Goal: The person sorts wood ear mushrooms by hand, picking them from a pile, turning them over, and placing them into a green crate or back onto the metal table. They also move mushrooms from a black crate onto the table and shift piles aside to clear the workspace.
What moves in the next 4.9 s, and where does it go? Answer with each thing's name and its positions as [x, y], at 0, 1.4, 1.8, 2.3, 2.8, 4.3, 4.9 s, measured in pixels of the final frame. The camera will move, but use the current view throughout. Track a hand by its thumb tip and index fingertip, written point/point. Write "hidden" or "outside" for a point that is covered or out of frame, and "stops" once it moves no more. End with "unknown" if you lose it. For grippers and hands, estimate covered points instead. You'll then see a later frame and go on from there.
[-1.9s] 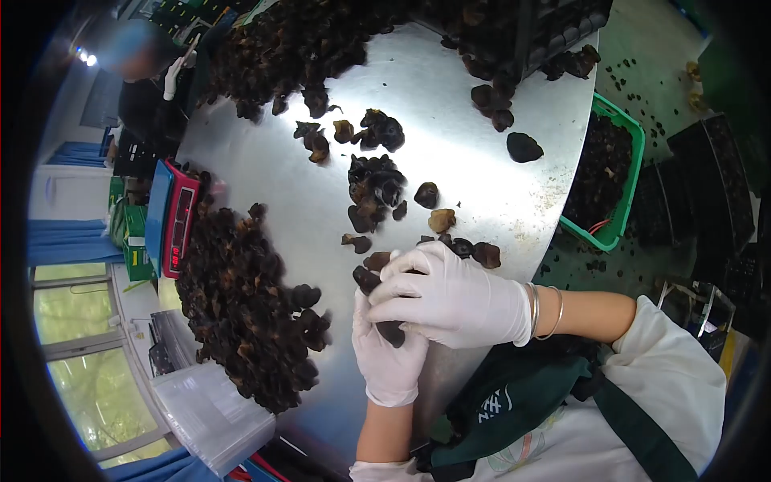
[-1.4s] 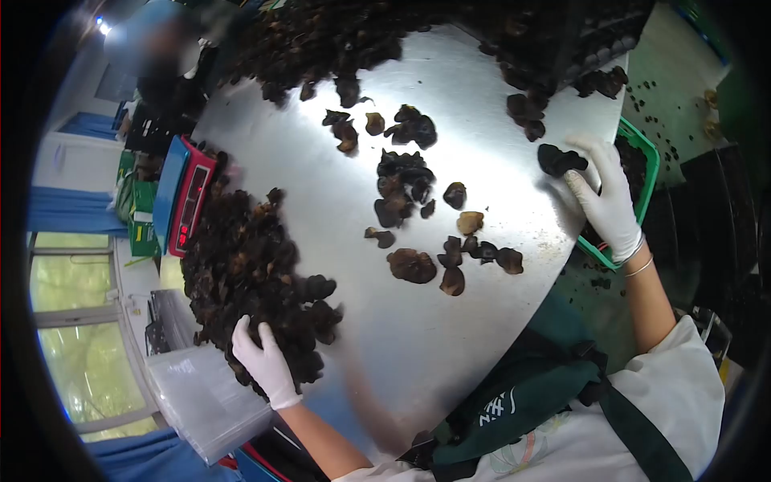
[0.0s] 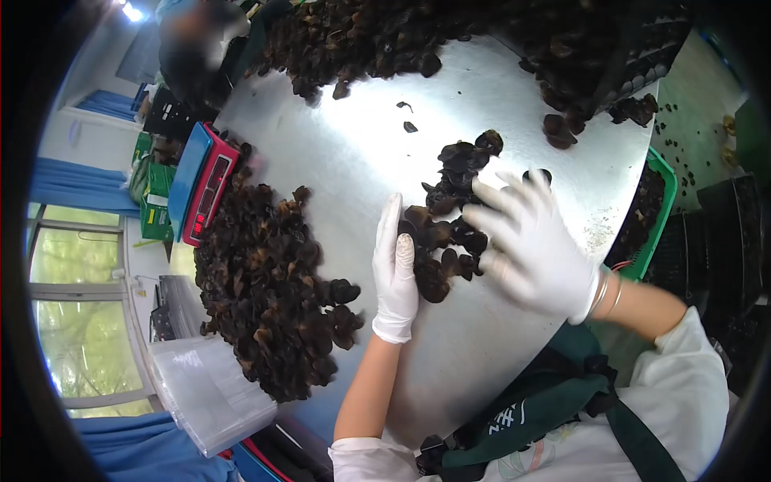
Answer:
left hand: [407, 232]/[398, 197] [403, 124]/[390, 106] [449, 192]/[442, 151] [398, 271]/[389, 238] [405, 269]/[392, 235] [411, 272]/[398, 237] [413, 272]/[397, 236]
right hand: [487, 262]/[476, 213] [651, 256]/[649, 235] [588, 272]/[579, 254] [442, 207]/[447, 160] [367, 157]/[381, 115] [610, 143]/[612, 139] [664, 162]/[662, 166]

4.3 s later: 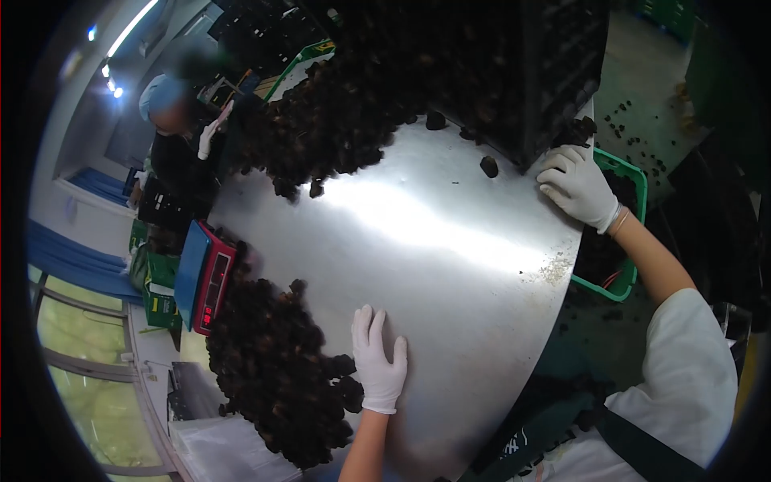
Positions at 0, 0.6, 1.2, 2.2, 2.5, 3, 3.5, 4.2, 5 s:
handful of wood ear mushrooms: hidden hidden hidden [419, 163] [409, 227] [425, 251] [451, 264] [470, 271] [470, 271]
large dark brown wood ear mushroom: hidden hidden hidden hidden hidden hidden hidden [540, 304] [513, 309]
thin brown wood ear mushroom: hidden hidden hidden hidden hidden hidden hidden [441, 320] [448, 348]
glossy black wood ear mushroom: hidden hidden hidden hidden hidden hidden [473, 330] [473, 330] [471, 386]
left hand: [399, 339]/[382, 312] [401, 339]/[380, 311] [406, 339]/[380, 310] [399, 336]/[376, 314] [399, 335]/[376, 312] [401, 335]/[378, 311] [399, 335]/[378, 311] [393, 336]/[379, 310] [479, 379]/[460, 354]
right hand: [547, 185]/[547, 181] [614, 174]/[613, 178] [307, 105]/[315, 67] [360, 124]/[376, 127] [419, 248]/[404, 218] [452, 331]/[431, 292] [409, 259]/[408, 256] [577, 293]/[580, 250] [525, 302]/[494, 295]

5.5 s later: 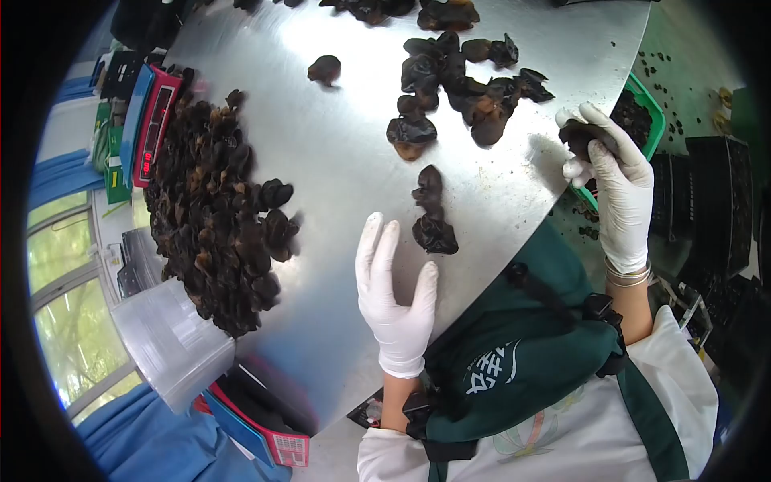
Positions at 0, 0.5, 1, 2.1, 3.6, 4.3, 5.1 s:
handful of wood ear mushrooms: [464, 90] [464, 90] [464, 90] [462, 95] [326, 153] [298, 176] [298, 176]
large dark brown wood ear mushroom: [583, 139] [447, 198] [311, 193] [285, 126] hidden hidden hidden
thin brown wood ear mushroom: [428, 189] [358, 219] [326, 251] hidden hidden hidden hidden
left hand: [425, 265]/[392, 224] [390, 260]/[365, 224] [341, 271]/[315, 269] [391, 143]/[397, 92] [303, 153]/[298, 124] [286, 303]/[276, 282] [318, 393]/[305, 387]
right hand: [587, 144]/[576, 108] [457, 206]/[430, 177] [415, 200]/[388, 152] [485, 154]/[476, 112] [519, 52]/[504, 29] [642, 102]/[634, 72] [603, 190]/[605, 168]

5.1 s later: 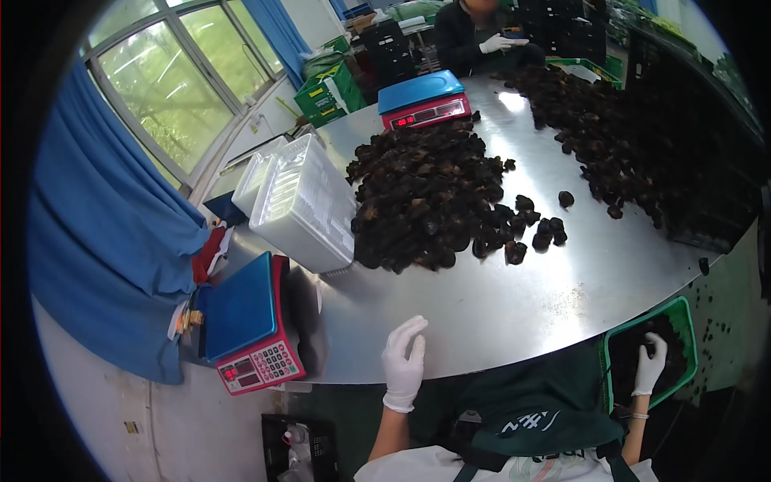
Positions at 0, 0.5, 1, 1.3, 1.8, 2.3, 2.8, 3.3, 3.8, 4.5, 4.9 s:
round brown wood ear mushroom: [566, 199] [566, 199] [566, 199] [566, 199] [568, 196] [512, 181] stops
handful of dark wood ear mushrooms: hidden hidden hidden hidden [602, 197] [600, 230] [601, 237] stops
small round wood ear mushroom: hidden hidden hidden hidden hidden hidden [594, 204] [554, 246] [539, 252] stops
small crinkled wood ear mushroom: hidden hidden hidden hidden hidden hidden [599, 269] [599, 269] [601, 261] [571, 261] [571, 261]
left hand: [421, 338]/[424, 323] [431, 333]/[435, 325] [438, 333]/[437, 326] [443, 333]/[446, 323] [580, 226]/[588, 205] [575, 223]/[577, 197] [552, 276]/[544, 256] [549, 289]/[546, 257] [544, 295]/[547, 261] [544, 293]/[543, 255] [543, 292]/[544, 255]
right hand: [642, 348]/[649, 334] [625, 333]/[626, 322] [646, 308]/[637, 301] [642, 311]/[672, 304] [598, 172]/[608, 153] [601, 258]/[603, 233] [603, 197]/[599, 192] [587, 225]/[577, 213] [607, 261]/[603, 252] [576, 230]/[574, 221] [669, 277]/[678, 257]

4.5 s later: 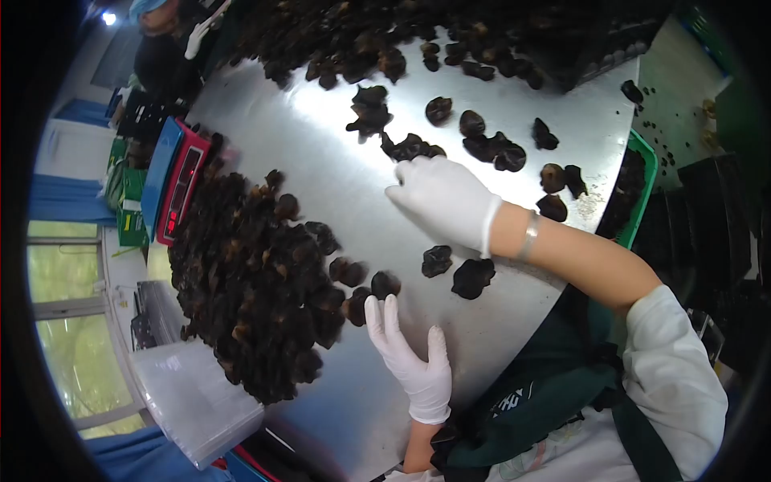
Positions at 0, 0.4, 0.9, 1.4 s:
few brown and black mushroom pieces: [559, 188] [559, 188] [558, 185] [622, 126]
right hand: [411, 209]/[398, 197] [610, 172]/[610, 131] [558, 203]/[554, 163] [618, 126]/[623, 111]

